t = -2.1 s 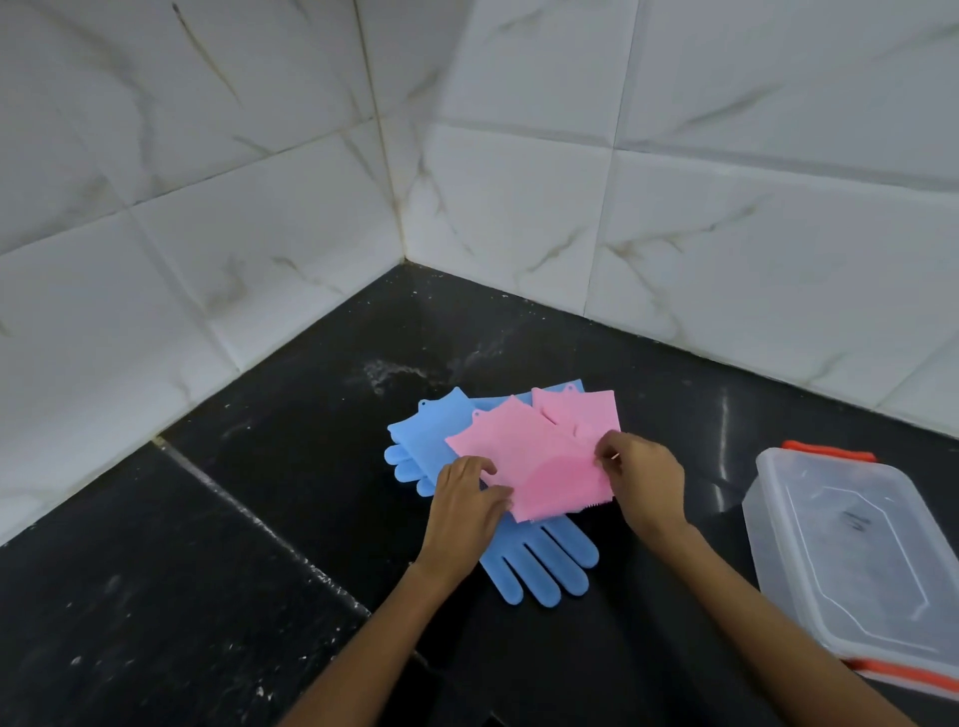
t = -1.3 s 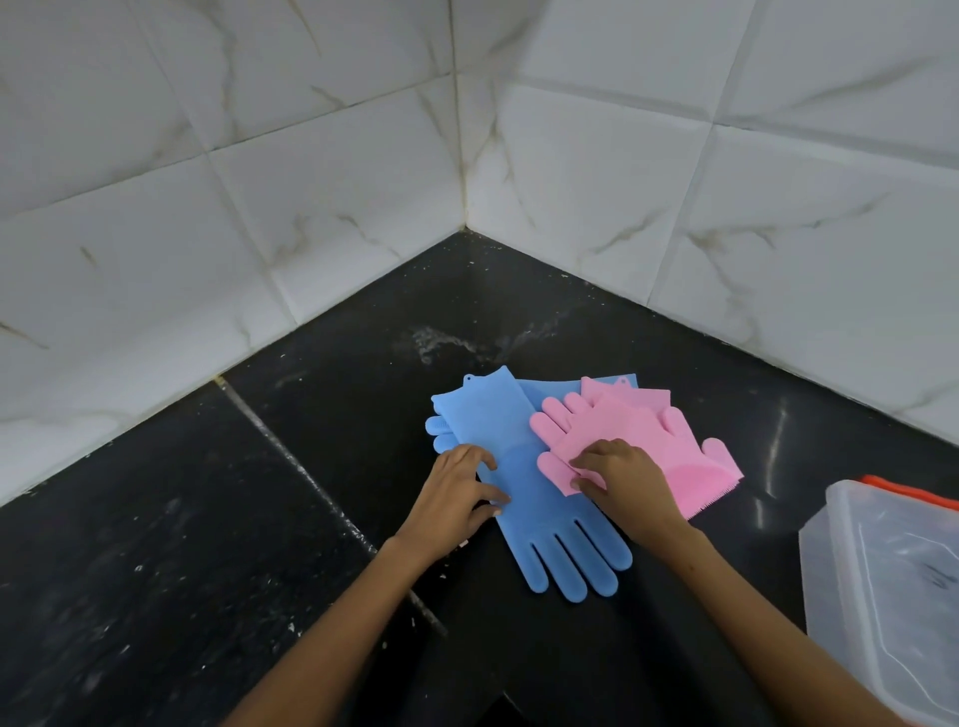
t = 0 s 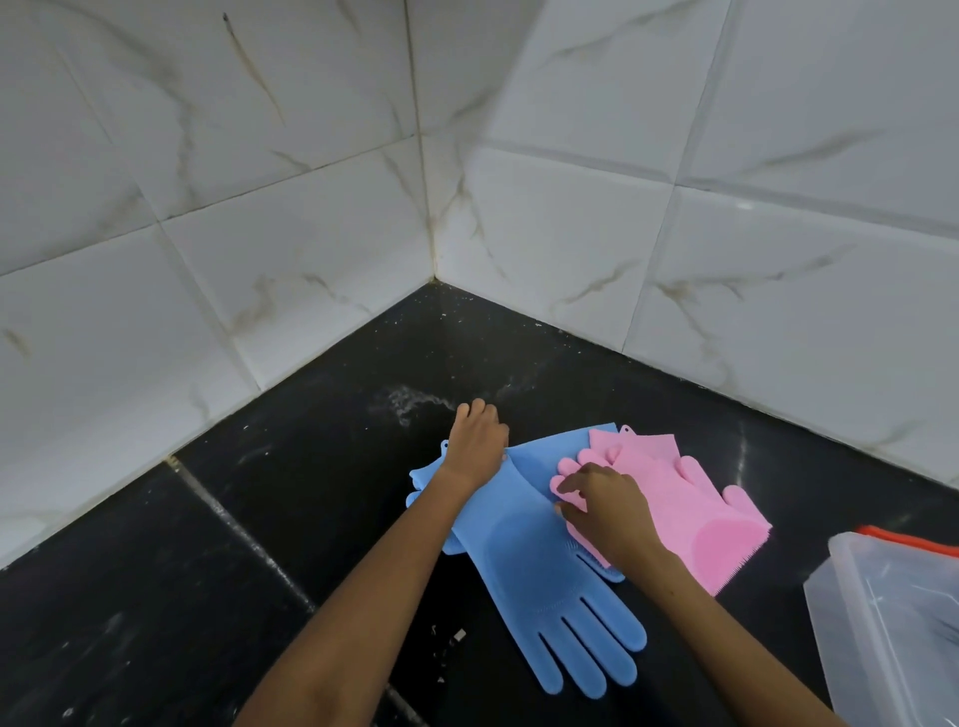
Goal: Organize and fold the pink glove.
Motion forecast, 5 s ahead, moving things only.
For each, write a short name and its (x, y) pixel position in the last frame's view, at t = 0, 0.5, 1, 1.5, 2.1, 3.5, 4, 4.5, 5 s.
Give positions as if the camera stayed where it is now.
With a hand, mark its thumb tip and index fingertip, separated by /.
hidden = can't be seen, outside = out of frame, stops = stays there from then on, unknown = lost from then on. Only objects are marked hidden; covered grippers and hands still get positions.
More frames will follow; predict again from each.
pink rubber glove: (682, 517) (682, 517) (682, 517) (682, 517) (682, 517) (661, 504) (679, 508) (658, 509) (648, 510)
blue rubber glove: (527, 555) (463, 571) (464, 576) (423, 527) (430, 518) (337, 570) stops
blue rubber glove: (539, 457) (539, 457) (539, 457) (426, 581) (421, 588) (397, 605) stops
left hand: (503, 440)/(495, 433) (397, 484)/(403, 461) (415, 500)/(406, 502) (372, 509)/(360, 512) (397, 484)/(394, 476) (569, 521)/(570, 501) (614, 497)/(597, 491) (631, 512)/(630, 496) (613, 509)/(606, 495)
right hand: (556, 483)/(550, 482) (538, 528)/(535, 522) (527, 517)/(523, 509) (475, 430)/(460, 418) (480, 460)/(451, 437) (641, 543)/(642, 519) (662, 547)/(651, 543) (650, 519)/(639, 515) (629, 506)/(614, 502)

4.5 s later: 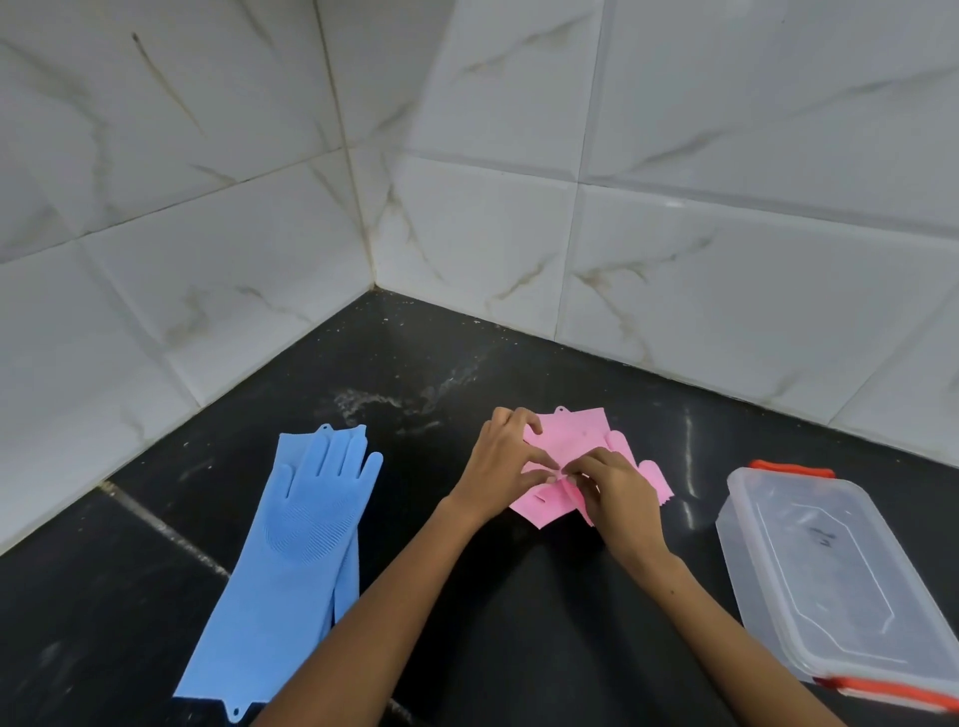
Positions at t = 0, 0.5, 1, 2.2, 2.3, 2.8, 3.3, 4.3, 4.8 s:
pink rubber glove: (577, 462) (566, 462) (568, 479) (478, 549) (485, 543) (508, 540) (514, 540) (521, 469) (521, 469)
pink rubber glove: (571, 424) (571, 424) (571, 424) (571, 424) (571, 424) (569, 449) (567, 451) (523, 577) (521, 581)
left hand: (559, 473)/(558, 460) (542, 471)/(536, 461) (521, 465)/(512, 470) (459, 491)/(456, 475) (454, 487)/(455, 483) (511, 518)/(495, 474) (543, 547)/(504, 466) (392, 482)/(410, 485) (477, 545)/(467, 532)
right hand: (577, 477)/(568, 475) (556, 467)/(544, 466) (520, 500)/(556, 497) (527, 470)/(532, 465) (524, 454)/(521, 460) (573, 464)/(560, 452) (567, 454)/(575, 450) (469, 471)/(488, 484) (502, 514)/(508, 512)

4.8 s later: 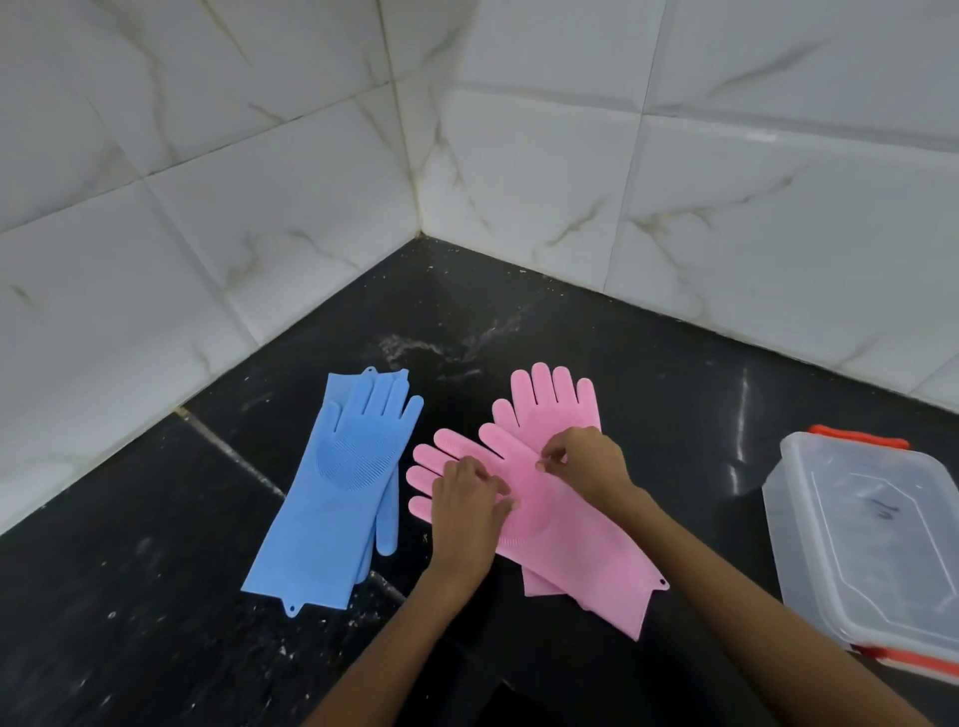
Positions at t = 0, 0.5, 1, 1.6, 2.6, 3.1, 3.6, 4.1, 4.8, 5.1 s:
pink rubber glove: (551, 427) (560, 442) (612, 440) (619, 449) (619, 466) (622, 494) (623, 495) (634, 481) stops
pink rubber glove: (551, 525) (548, 523) (559, 502) (551, 497) (515, 493) (515, 492) (515, 491) (514, 487) (513, 487) (490, 600)
left hand: (510, 489)/(501, 476) (510, 501)/(509, 497) (530, 474)/(523, 460) (501, 440)/(506, 434) (516, 485)/(510, 475) (501, 475)/(499, 462) (528, 472)/(526, 431) (550, 478)/(537, 432) (557, 466)/(549, 423) (617, 434)/(613, 428)
right hand: (537, 462)/(543, 460) (599, 446)/(607, 456) (632, 442)/(629, 438) (607, 493)/(610, 494) (618, 525)/(609, 522) (617, 543)/(614, 534) (577, 476)/(590, 434) (603, 451)/(610, 415) (583, 460)/(593, 422) (676, 479)/(679, 461)

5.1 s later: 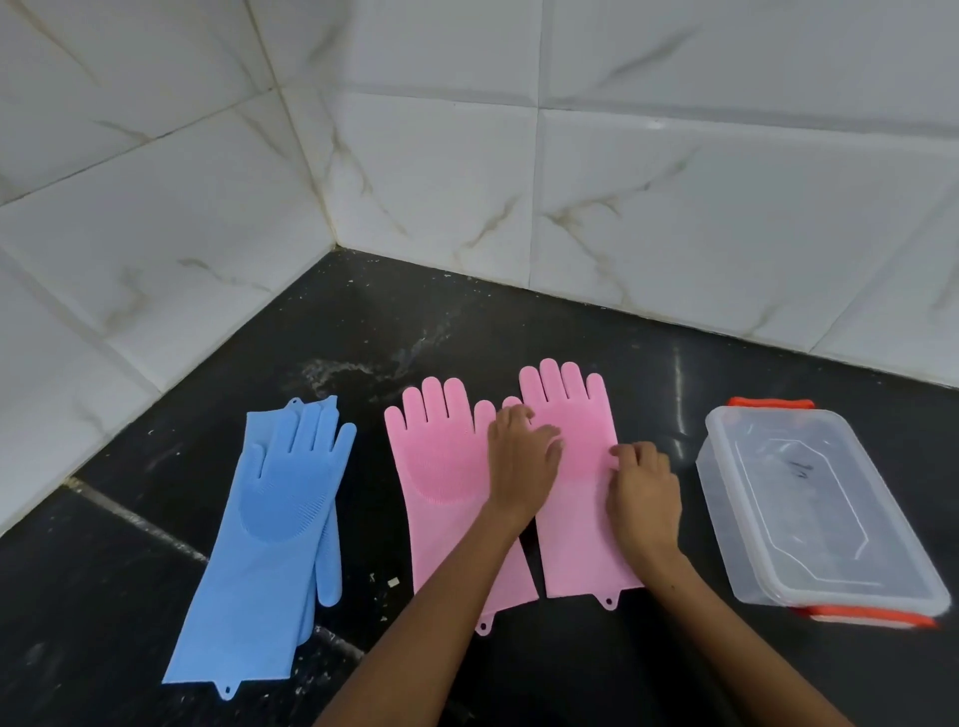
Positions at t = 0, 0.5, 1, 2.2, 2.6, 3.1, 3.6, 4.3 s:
pink rubber glove: (580, 483) (578, 484) (501, 473) (454, 500) (450, 499) (457, 505) (461, 509) (466, 519)
pink rubber glove: (458, 504) (458, 504) (458, 504) (458, 504) (458, 504) (458, 504) (458, 504) (453, 654)
left hand: (555, 433)/(551, 427) (613, 424)/(597, 425) (452, 413)/(452, 416) (386, 454)/(377, 457) (399, 497)/(391, 507) (407, 505)/(400, 518) (410, 510)/(402, 524) (417, 523)/(407, 531)
right hand: (616, 468)/(618, 449) (624, 477)/(624, 476) (482, 472)/(483, 453) (486, 424)/(489, 417) (489, 494)/(500, 491) (504, 503)/(506, 498) (509, 510)/(510, 509) (513, 526)/(519, 527)

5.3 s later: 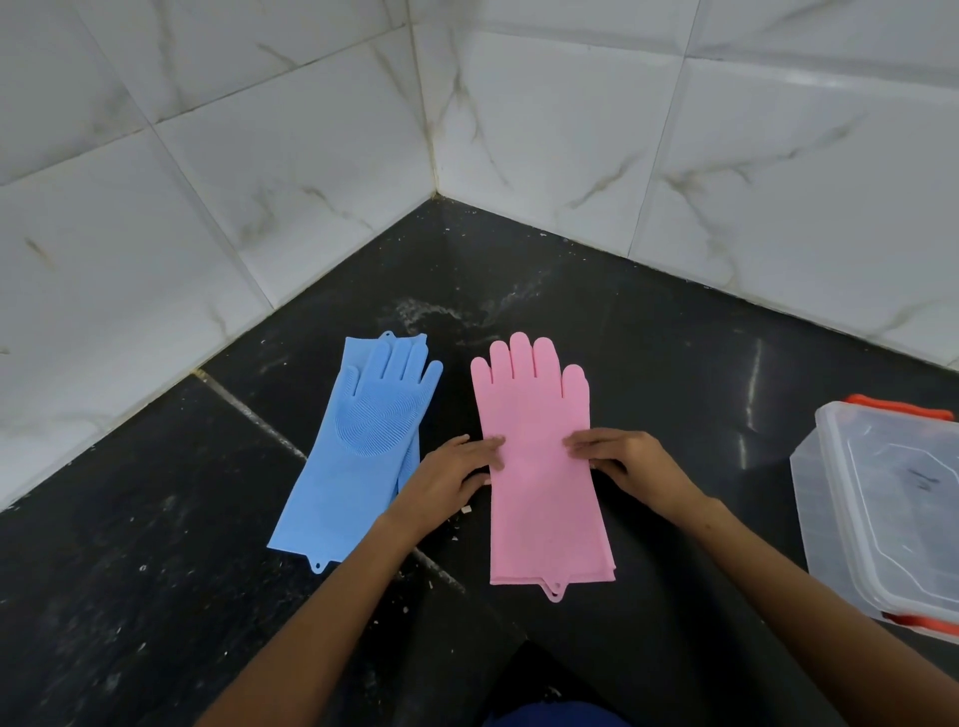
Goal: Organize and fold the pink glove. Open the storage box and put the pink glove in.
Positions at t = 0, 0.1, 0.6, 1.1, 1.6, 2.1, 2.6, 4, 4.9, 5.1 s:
pink rubber glove: (541, 466) (541, 466) (540, 446) (546, 410) (539, 423) (530, 420) (533, 415) (523, 421) stops
pink rubber glove: (517, 580) (518, 580) (534, 501) (485, 388) (481, 405) (479, 405) (480, 390) (481, 412) stops
clear storage box with red latches: (884, 519) (884, 519) (884, 519) (884, 519) (884, 519) (884, 519) (884, 519) (943, 536) (764, 454) (731, 442)
clear plastic lid: (901, 507) (901, 507) (901, 507) (901, 507) (901, 507) (901, 507) (901, 507) outside (791, 439) (759, 427)
left hand: (490, 476)/(499, 462) (488, 476)/(499, 461) (487, 448)/(491, 443) (487, 429)/(487, 432) (485, 444)/(484, 454) (480, 444)/(482, 452) (525, 424)/(518, 379) (669, 443)/(676, 389) (794, 421)/(790, 369) (772, 419)/(763, 368)
right hand: (592, 465)/(569, 454) (596, 470)/(573, 459) (597, 449)/(580, 441) (596, 438)/(597, 451) (571, 379)/(588, 391) (570, 406)/(568, 374) (550, 394)/(542, 369) (793, 474)/(854, 407) (860, 428)/(879, 399) (849, 412)/(864, 395)

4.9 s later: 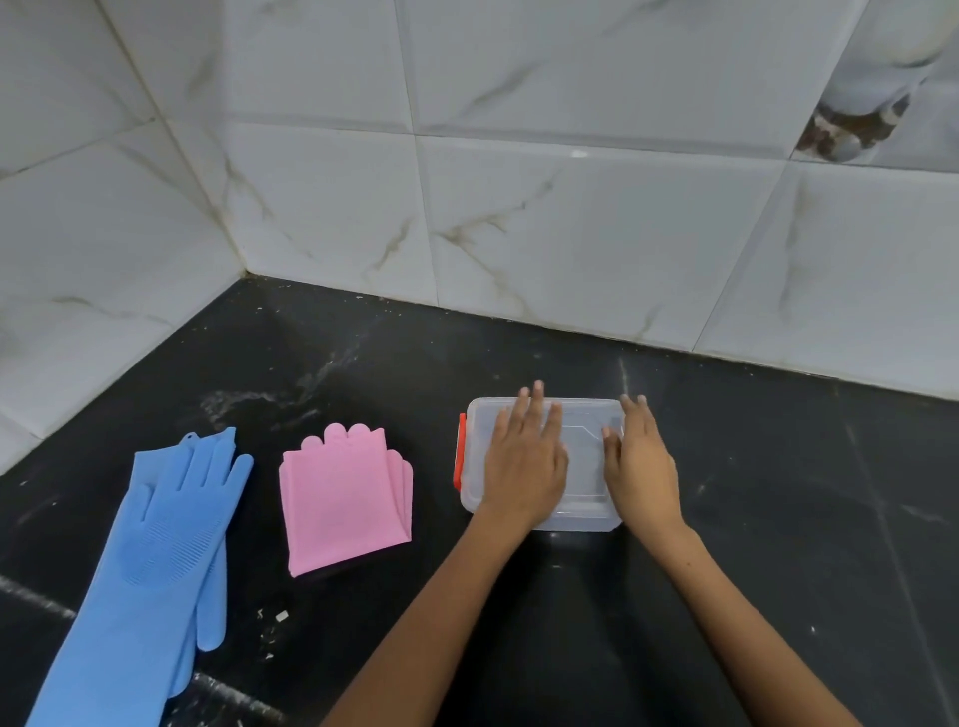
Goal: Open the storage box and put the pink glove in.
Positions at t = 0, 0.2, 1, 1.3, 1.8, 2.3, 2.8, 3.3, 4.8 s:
clear storage box with red latches: (545, 472) (521, 468) (516, 471) (518, 470) (519, 493) (519, 540) (521, 545) (519, 542) (537, 482)
clear plastic lid: (545, 459) (521, 454) (514, 456) (515, 455) (517, 479) (514, 532) (517, 534) (506, 440) (480, 414)
left hand: (561, 436)/(551, 390) (547, 438)/(534, 393) (457, 419)/(459, 374) (424, 415)/(435, 424) (456, 490)/(430, 421) (468, 611)/(425, 458) (470, 599)/(424, 469) (456, 524)/(419, 432) (379, 519)/(370, 494)
right hand: (609, 429)/(622, 399) (601, 417)/(615, 397) (502, 413)/(517, 379) (500, 415)/(517, 380) (501, 439)/(514, 401) (520, 611)/(488, 465) (518, 592)/(485, 484) (496, 473)/(483, 427) (464, 488)/(457, 461)

